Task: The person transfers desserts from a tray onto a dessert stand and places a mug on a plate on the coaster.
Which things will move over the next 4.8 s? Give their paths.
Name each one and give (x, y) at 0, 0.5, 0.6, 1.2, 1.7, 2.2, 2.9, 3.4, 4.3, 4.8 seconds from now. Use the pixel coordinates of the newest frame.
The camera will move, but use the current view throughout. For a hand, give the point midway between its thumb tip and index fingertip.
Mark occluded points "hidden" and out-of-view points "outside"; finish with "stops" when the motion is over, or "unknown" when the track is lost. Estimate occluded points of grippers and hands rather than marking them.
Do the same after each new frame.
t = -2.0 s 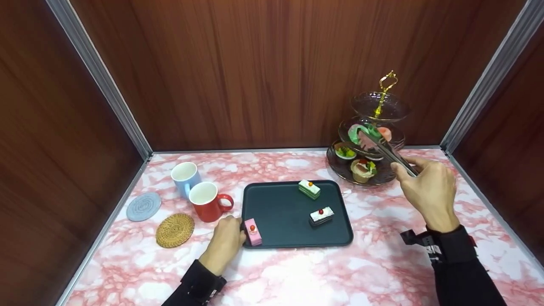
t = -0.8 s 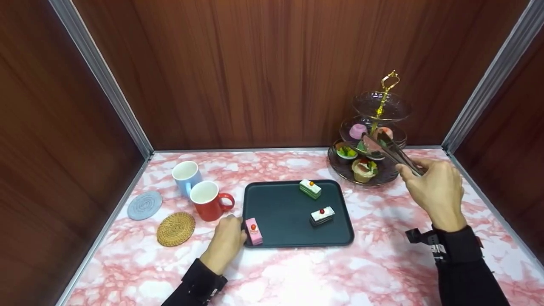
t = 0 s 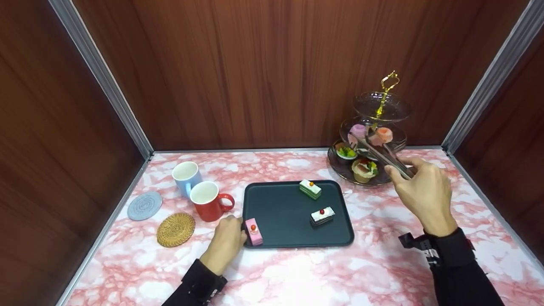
metal serving tongs: (384, 156) (367, 165) (365, 168) (347, 180) (345, 187) (342, 193) (339, 194) (341, 191) (351, 175) (365, 155)
green layered cake slice: (310, 189) (310, 189) (310, 189) (310, 189) (310, 189) (310, 189) (309, 188) (309, 184) (318, 156) (333, 132)
right hand: (396, 161) (382, 168) (379, 170) (364, 183) (360, 192) (355, 196) (354, 199) (354, 198) (365, 179) (380, 163)

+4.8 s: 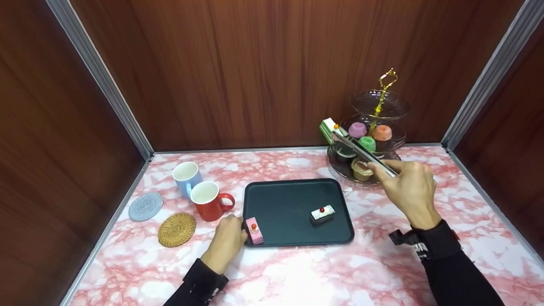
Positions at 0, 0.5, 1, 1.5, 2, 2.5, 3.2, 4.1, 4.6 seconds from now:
metal serving tongs: (364, 153) (376, 125) (391, 114) (393, 114) (393, 114) (388, 117) (360, 145) (356, 179) (360, 195)
green layered cake slice: (332, 130) (347, 97) (366, 89) (367, 95) (367, 100) stops
right hand: (379, 160) (390, 132) (402, 121) (405, 119) (406, 120) (399, 128) (376, 156) (370, 181) (375, 195)

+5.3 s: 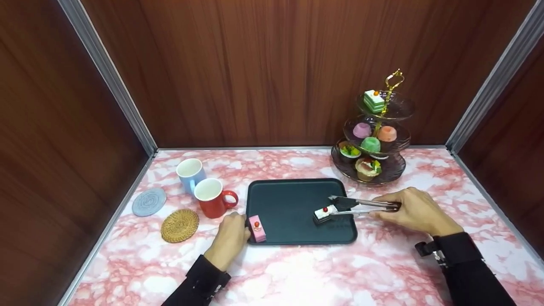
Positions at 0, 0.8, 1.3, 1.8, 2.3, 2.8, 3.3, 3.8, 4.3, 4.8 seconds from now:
metal serving tongs: (360, 206) (359, 202) (358, 203) (356, 204) (359, 193) (372, 174) (391, 151) (413, 131) (430, 119) (439, 108)
chocolate layered cake slice: (326, 214) (323, 204) (324, 203) (322, 201) (325, 184) (336, 157) (363, 125) (388, 101) (404, 87) (420, 82)
right hand: (379, 207) (376, 204) (376, 205) (374, 206) (376, 197) (387, 182) (407, 163) (429, 143) (443, 129) (456, 119)

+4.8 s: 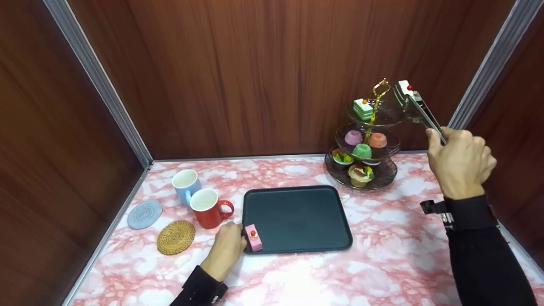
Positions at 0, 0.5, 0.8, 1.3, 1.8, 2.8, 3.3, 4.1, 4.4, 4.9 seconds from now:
metal serving tongs: (424, 115) (416, 109) (406, 110) (401, 114) (410, 114) (376, 137) (347, 159) (309, 203) (301, 214) (287, 223)
chocolate layered cake slice: (405, 90) (396, 91) (386, 96) (380, 106) stops
right hand: (440, 124) (430, 120) (424, 121) (419, 122) (426, 125) (391, 144) (361, 166) (322, 206) (313, 213) (303, 217)

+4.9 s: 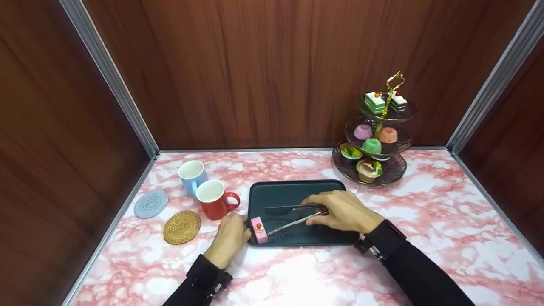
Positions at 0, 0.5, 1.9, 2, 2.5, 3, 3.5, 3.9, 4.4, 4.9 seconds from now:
metal serving tongs: (294, 217) (292, 216) (287, 219) (288, 218) (300, 213) (315, 198) (331, 181) (349, 170) (379, 150) (408, 128)
pink layered cake slice: (259, 230) (259, 230) (259, 228) (260, 228) (271, 216) (282, 197) (300, 174) (318, 155) (348, 131) (379, 106)
right hand: (310, 211) (309, 209) (302, 211) (304, 211) (316, 208) (331, 198) (349, 185) (364, 175) (393, 157) (423, 134)

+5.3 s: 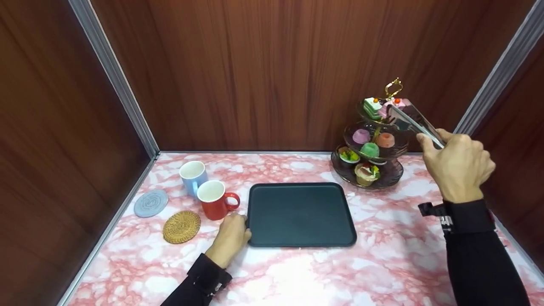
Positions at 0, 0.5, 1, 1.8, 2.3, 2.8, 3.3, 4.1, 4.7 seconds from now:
metal serving tongs: (418, 125) (418, 119) (416, 118) (419, 121) (421, 125) (409, 130) (373, 147) (329, 189) (323, 197)
right hand: (434, 129) (432, 124) (428, 127) (430, 137) (432, 128) (422, 134) (387, 153) (343, 190) (341, 202)

